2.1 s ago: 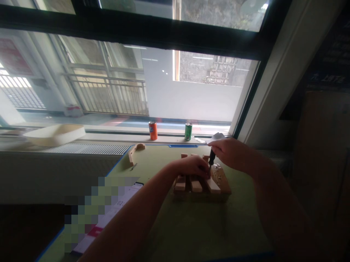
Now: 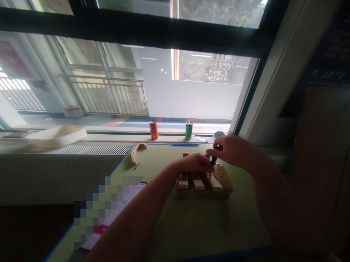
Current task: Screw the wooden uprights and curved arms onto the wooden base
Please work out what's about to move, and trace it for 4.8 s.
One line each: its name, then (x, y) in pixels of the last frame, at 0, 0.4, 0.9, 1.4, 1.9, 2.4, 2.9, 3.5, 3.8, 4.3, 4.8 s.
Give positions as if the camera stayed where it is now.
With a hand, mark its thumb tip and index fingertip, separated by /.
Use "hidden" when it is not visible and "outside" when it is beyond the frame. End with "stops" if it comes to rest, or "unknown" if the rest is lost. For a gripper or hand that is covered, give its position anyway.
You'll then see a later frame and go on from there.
black-handled screwdriver: (214, 159) (214, 160) (215, 161) (213, 161) (211, 160) (214, 161) (213, 160) (215, 160) (216, 153) (187, 137) (150, 140)
left hand: (212, 173)/(213, 171) (212, 174)/(212, 171) (212, 174)/(213, 172) (212, 175)/(213, 171) (212, 174)/(214, 171) (212, 174)/(213, 172) (212, 175)/(214, 172) (211, 175)/(215, 173) (208, 172)/(213, 170) (168, 138)/(170, 139) (135, 150)/(126, 148)
right hand: (210, 151)/(217, 152) (208, 152)/(221, 155) (210, 151)/(223, 155) (209, 152)/(221, 156) (211, 154)/(221, 158) (209, 151)/(221, 155) (209, 152)/(219, 155) (210, 152)/(221, 155) (215, 143)/(223, 147) (198, 139)/(193, 132) (149, 147)/(156, 148)

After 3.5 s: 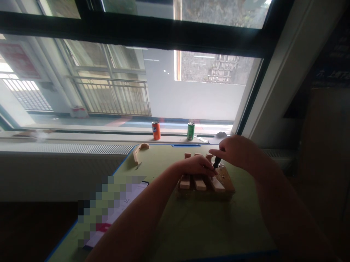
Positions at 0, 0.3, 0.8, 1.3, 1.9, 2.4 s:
black-handled screwdriver: (217, 161) (218, 153) (189, 137) (153, 140) (163, 139) (206, 133)
curved wooden arm with upright: (137, 154) (137, 154) (135, 153) (133, 153) (140, 142) (205, 148)
left hand: (213, 176)/(217, 174) (210, 173)/(215, 170) (170, 138)/(172, 139) (138, 149)/(129, 147) (142, 148)/(142, 154) (203, 154)/(200, 165)
right hand: (212, 152)/(224, 156) (217, 144)/(226, 148) (200, 139)/(195, 132) (152, 146)/(158, 148) (159, 148)/(166, 148) (198, 146)/(200, 146)

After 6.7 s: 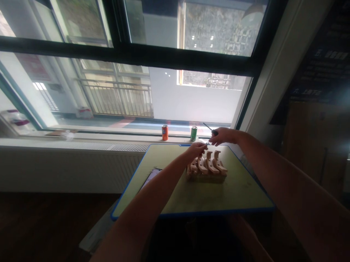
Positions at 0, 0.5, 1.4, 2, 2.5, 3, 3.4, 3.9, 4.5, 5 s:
black-handled screwdriver: (213, 132) (208, 132) (216, 147) (217, 146) (216, 147) (213, 151) (212, 152) (212, 153) stops
right hand: (211, 142)/(213, 140) (209, 143)/(210, 140) (221, 158)/(219, 155) (219, 157)/(219, 154) (219, 159)/(218, 155) (219, 159)/(218, 158) (217, 159)/(215, 156) (215, 158)/(216, 157) (217, 158)/(216, 157) (219, 159)/(217, 159)

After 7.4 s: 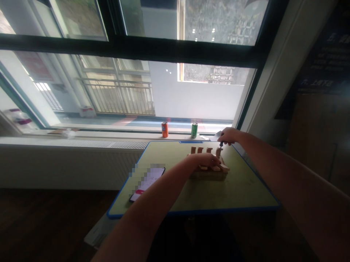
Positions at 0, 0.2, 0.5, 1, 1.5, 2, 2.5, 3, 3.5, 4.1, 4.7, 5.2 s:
black-handled screwdriver: (221, 143) (221, 142) (225, 132) (226, 135) (222, 140) (222, 141) stops
right hand: (218, 142)/(223, 143) (218, 139)/(223, 140) (223, 126)/(224, 128) (225, 132)/(223, 129) (220, 138)/(219, 135) (220, 139)/(219, 137) (218, 142)/(219, 140) (219, 142)/(219, 140) (219, 142)/(220, 140) (222, 140)/(219, 139) stops

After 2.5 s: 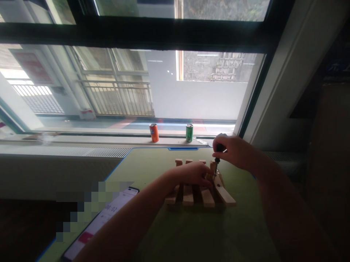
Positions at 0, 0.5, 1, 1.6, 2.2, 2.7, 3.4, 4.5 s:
left hand: (213, 187)/(215, 181) (213, 187)/(214, 183) (212, 187)/(216, 181) (211, 164)/(211, 161) (224, 164)/(221, 162) (223, 164)/(219, 160) (222, 162)/(221, 159) (223, 162)/(222, 157)
right hand: (214, 155)/(215, 152) (215, 156)/(216, 152) (215, 155)/(218, 152) (221, 154)/(216, 151) (222, 150)/(218, 148) stops

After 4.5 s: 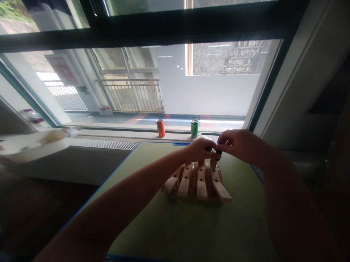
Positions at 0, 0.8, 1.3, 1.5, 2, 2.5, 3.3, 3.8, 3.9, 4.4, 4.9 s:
right hand: (219, 147)/(218, 146) (218, 149)/(215, 146) (219, 148)/(214, 146) (219, 147)/(211, 146) (218, 148)/(211, 145) (218, 148)/(212, 145) (214, 146)/(216, 145) (214, 147)/(215, 146) (215, 147)/(218, 147) stops

